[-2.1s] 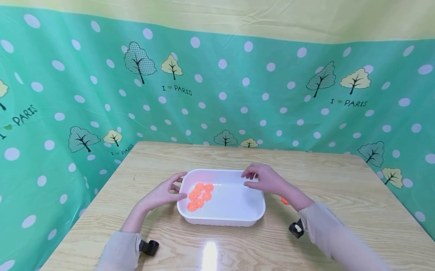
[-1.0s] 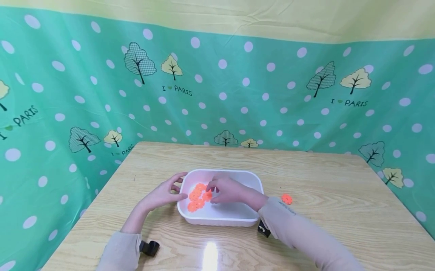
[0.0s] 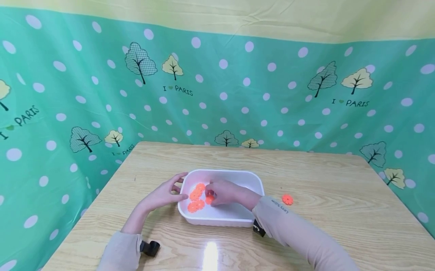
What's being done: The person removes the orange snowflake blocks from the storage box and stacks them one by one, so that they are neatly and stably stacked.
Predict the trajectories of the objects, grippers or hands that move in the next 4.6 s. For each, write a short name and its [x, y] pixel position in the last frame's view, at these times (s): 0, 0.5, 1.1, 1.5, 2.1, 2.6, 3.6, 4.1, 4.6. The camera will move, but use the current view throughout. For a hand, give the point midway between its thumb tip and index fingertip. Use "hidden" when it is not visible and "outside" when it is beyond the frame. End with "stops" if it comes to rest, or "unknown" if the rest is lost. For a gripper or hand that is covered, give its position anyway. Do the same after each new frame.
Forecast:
orange snowflake block: [210, 199] [211, 199] [213, 195] [215, 191] [223, 185] [235, 182] [255, 183] [269, 184] [280, 189]
right hand: [206, 203] [208, 203] [207, 199] [210, 195] [219, 189] [230, 185] [251, 186] [265, 187] [277, 192]

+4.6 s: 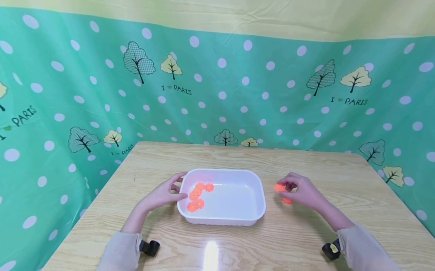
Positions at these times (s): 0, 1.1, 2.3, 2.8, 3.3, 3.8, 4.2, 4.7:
orange snowflake block: [279, 188] [287, 196] stops
right hand: [277, 191] [284, 199] [271, 188] [247, 182] [222, 189] [202, 198] [195, 207] [187, 207]

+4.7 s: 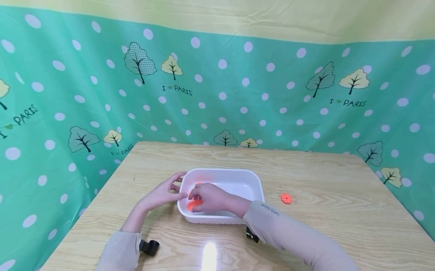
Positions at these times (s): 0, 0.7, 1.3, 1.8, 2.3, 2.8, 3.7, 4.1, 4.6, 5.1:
orange snowflake block: [192, 205] [192, 206] [194, 201] [199, 192] [211, 184] [227, 182] [264, 184] [276, 188] [284, 193] [286, 197]
right hand: [187, 207] [189, 209] [191, 205] [195, 195] [207, 187] [225, 186] [262, 187] [273, 191] [283, 195] [285, 199]

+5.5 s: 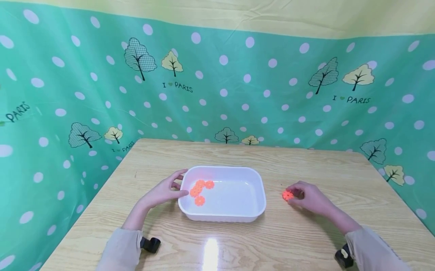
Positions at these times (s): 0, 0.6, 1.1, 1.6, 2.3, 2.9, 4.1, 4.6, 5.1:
right hand: [287, 198] [276, 187] [253, 181] [226, 187] [202, 198] [198, 205] [201, 207] [201, 205] [200, 199]

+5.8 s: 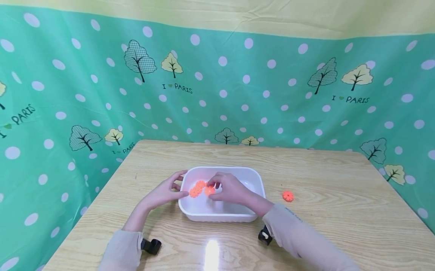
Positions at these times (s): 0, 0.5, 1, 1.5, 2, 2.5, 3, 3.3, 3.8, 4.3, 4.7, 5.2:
orange snowflake block: [210, 190] [223, 186] [241, 183] [259, 180] [278, 183] [289, 190] [288, 194] stops
right hand: [206, 193] [219, 189] [238, 186] [256, 183] [275, 185] [286, 193] [286, 197] [286, 196] [285, 193] [266, 184] [243, 182] [213, 188]

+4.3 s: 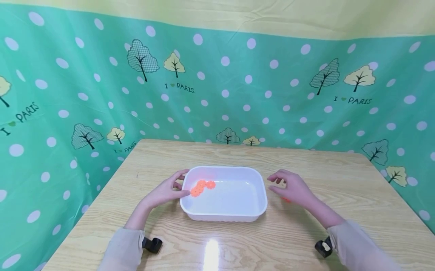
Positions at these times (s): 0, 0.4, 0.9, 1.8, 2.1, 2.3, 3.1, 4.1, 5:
orange snowflake block: [197, 190] [197, 190] [197, 190] [197, 190] [196, 190] [197, 191] [198, 195] [208, 184] [229, 180]
right hand: [267, 185] [245, 182] [215, 187] [192, 193] [192, 192] [192, 195] [195, 198] [204, 187] [225, 183]

